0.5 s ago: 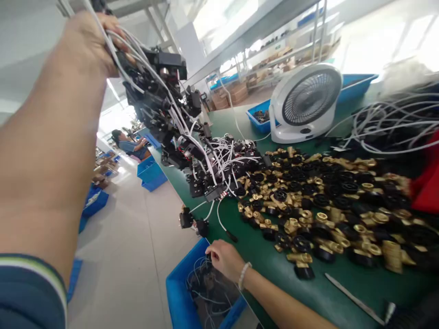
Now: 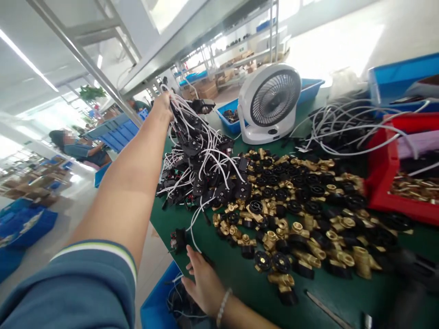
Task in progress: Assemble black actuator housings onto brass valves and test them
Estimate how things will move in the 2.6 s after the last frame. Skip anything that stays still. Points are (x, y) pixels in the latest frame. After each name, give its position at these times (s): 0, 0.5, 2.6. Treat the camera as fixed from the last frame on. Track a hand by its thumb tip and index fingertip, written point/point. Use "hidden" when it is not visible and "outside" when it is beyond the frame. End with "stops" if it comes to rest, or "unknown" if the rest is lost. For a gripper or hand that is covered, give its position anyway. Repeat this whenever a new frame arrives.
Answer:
bunch of black actuator housings with white cables: (171, 145) (201, 158) (192, 165)
right hand: (184, 282)/(184, 247) (189, 272)/(182, 250) (190, 269)/(179, 272)

